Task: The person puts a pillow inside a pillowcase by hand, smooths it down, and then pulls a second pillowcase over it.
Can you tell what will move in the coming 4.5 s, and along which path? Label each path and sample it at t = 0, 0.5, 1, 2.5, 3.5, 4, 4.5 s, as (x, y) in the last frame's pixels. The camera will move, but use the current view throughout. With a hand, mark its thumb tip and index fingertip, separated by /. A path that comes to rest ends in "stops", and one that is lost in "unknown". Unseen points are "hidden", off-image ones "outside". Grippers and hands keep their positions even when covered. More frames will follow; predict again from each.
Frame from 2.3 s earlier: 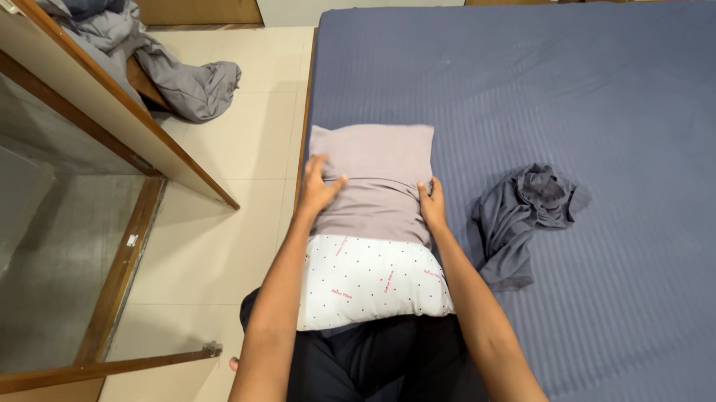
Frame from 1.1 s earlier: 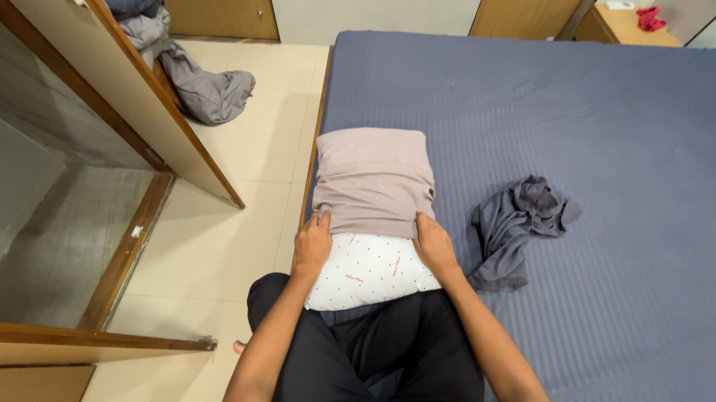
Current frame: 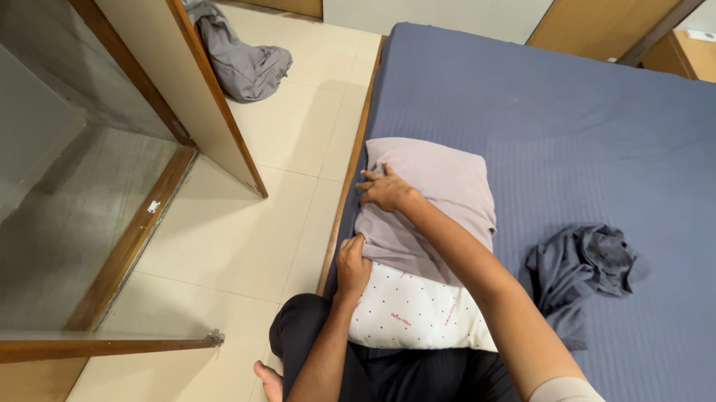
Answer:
white polka-dot pillow: (412, 310) (408, 301) (407, 305) (414, 302) (429, 300) (420, 300) (410, 313)
left hand: (358, 254)/(363, 234) (342, 270)/(344, 249) (351, 271)/(351, 260) (383, 260)/(376, 224) (463, 224)/(445, 193) (458, 222)/(441, 196) (453, 220)/(438, 196)
right hand: (377, 196)/(355, 201) (392, 169)/(384, 173) (394, 226)/(400, 216) (466, 230)/(484, 216) (477, 270)/(482, 250) (489, 276)/(495, 261) (481, 315)/(486, 300)

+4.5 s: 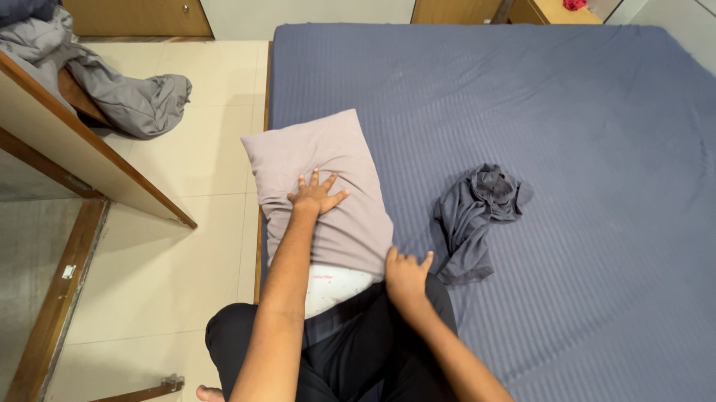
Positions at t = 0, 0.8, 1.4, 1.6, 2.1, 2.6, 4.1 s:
white polka-dot pillow: (333, 287) (295, 295) (352, 281) (350, 281) (307, 297) (315, 287) (326, 256)
light mauve pillowcase: (322, 192) (310, 196) (310, 195) (312, 198) (310, 200) (319, 189) (312, 178)
left hand: (349, 191)/(334, 174) (305, 212)/(293, 192) (271, 221)/(272, 208) (277, 222)/(270, 202) (282, 219)/(261, 199) (283, 224)/(272, 212) (296, 251)/(271, 231)
right hand: (395, 268)/(396, 254) (315, 282)/(311, 272) (275, 292)/(268, 288) (268, 291)/(268, 290) (269, 183)/(240, 177) (289, 167)/(276, 164) (343, 219)/(367, 188)

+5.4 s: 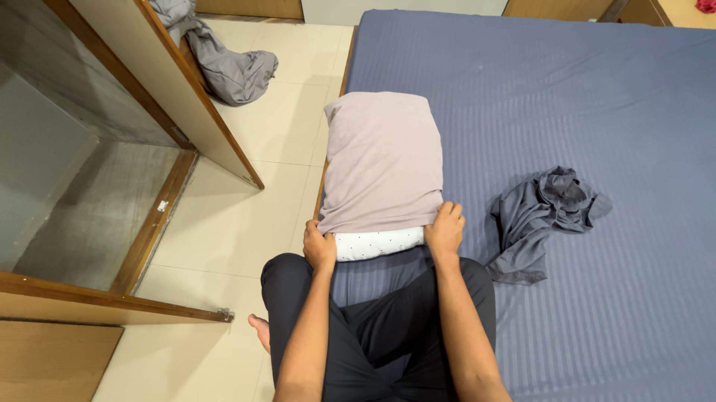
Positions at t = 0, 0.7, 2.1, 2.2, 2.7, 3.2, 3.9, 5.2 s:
white polka-dot pillow: (379, 243) (377, 232) (360, 23) (349, 30) hidden hidden hidden hidden
light mauve pillowcase: (383, 163) (377, 158) (382, 151) (383, 158) (393, 105) (423, 127) (401, 237) (397, 181)
left hand: (326, 234)/(317, 222) (315, 219)/(306, 210) (260, 3)/outside (268, 4)/outside outside (313, 85)/(312, 71) (355, 235)/(327, 216) (366, 192)/(346, 169)
right hand: (434, 221)/(442, 208) (439, 206)/(445, 199) outside (536, 12)/(560, 15) outside (559, 73)/(564, 77) (451, 236)/(470, 229) (424, 178)/(439, 164)

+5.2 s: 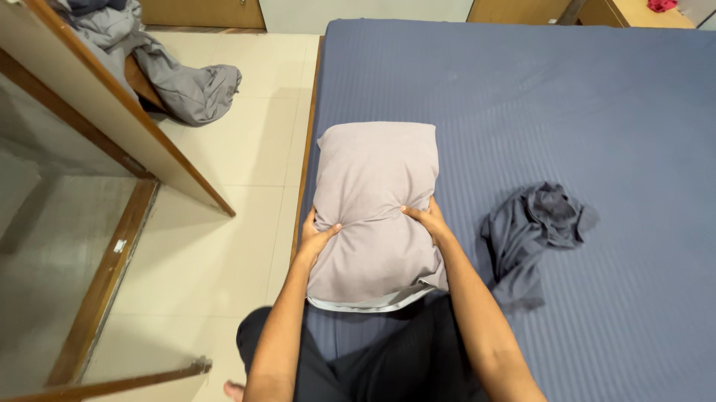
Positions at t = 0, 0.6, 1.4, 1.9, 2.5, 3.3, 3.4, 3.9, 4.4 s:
light mauve pillowcase: (375, 212) (374, 177) (374, 184) (373, 182) (373, 182) (376, 187) stops
left hand: (342, 227)/(319, 202) (340, 187)/(319, 169) (314, 248)/(314, 247) (319, 247)/(307, 242) (318, 250)/(304, 241) (310, 248)/(314, 259) (300, 244)/(305, 254) (334, 252)/(337, 262) (332, 250)/(332, 264)
right hand: (403, 209)/(417, 191) (399, 174)/(416, 158) (318, 274)/(322, 268) (322, 262)/(320, 265) (326, 265)/(329, 268) (324, 262)/(327, 267) (331, 268)/(334, 273) (345, 268)/(350, 273) (333, 272)/(340, 260)

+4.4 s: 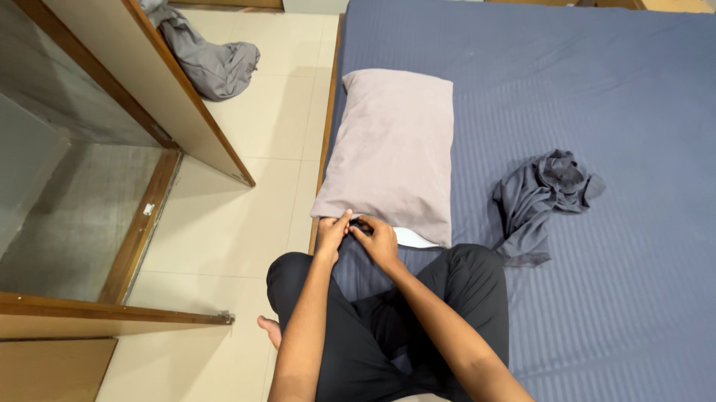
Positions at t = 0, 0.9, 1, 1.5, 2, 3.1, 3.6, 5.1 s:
light mauve pillowcase: (392, 153) (389, 155) (388, 154) (385, 153) (389, 155) (387, 150) (388, 156) (393, 224)
left hand: (349, 212)/(348, 225) (345, 212)/(346, 224) (343, 213)/(339, 225) (338, 208)/(340, 225) (368, 216)/(371, 232) (409, 233)/(410, 243) (358, 232)/(356, 216) (354, 205)/(330, 185)
right hand: (351, 229)/(358, 219) (347, 227)/(351, 233) (348, 228)/(351, 234) (382, 232)/(384, 236) (390, 239)/(393, 241) (423, 247)/(428, 251) (436, 243)/(442, 247) (442, 213)/(448, 202)

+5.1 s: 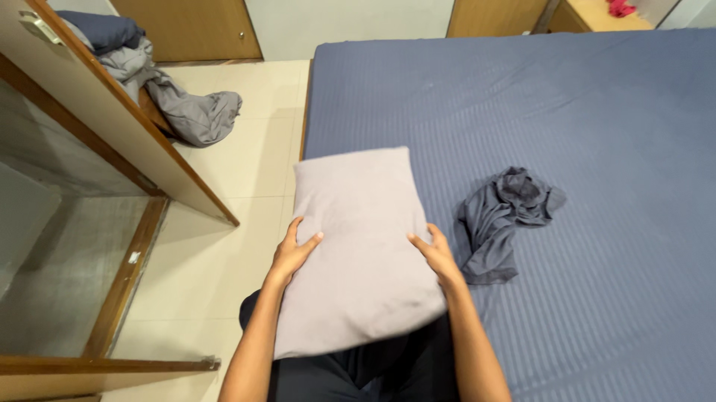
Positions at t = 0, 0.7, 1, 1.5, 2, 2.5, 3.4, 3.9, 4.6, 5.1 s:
light mauve pillowcase: (360, 251) (364, 280) (362, 274) (362, 278) (363, 294) (369, 298) (364, 305) stops
dark blue-gray pillowcase: (502, 214) (502, 214) (502, 214) (502, 214) (502, 214) (502, 214) (377, 218) (304, 201) (367, 221) (386, 228)
left hand: (321, 236)/(299, 219) (367, 237)/(357, 205) (364, 235)/(356, 203) (363, 234)/(354, 205) (364, 262)/(350, 231) (364, 263)/(350, 234) (290, 156)/(294, 156) (232, 102)/(221, 106) (351, 159)/(349, 144) (309, 191)/(314, 183)
right hand: (408, 236)/(415, 225) (354, 215)/(360, 197) (357, 216)/(358, 198) (360, 218)/(358, 201) (369, 253)/(376, 226) (487, 231)/(512, 223) (405, 202)/(408, 189) (405, 226)/(401, 231) (437, 202)/(445, 198) (454, 230)/(453, 214)

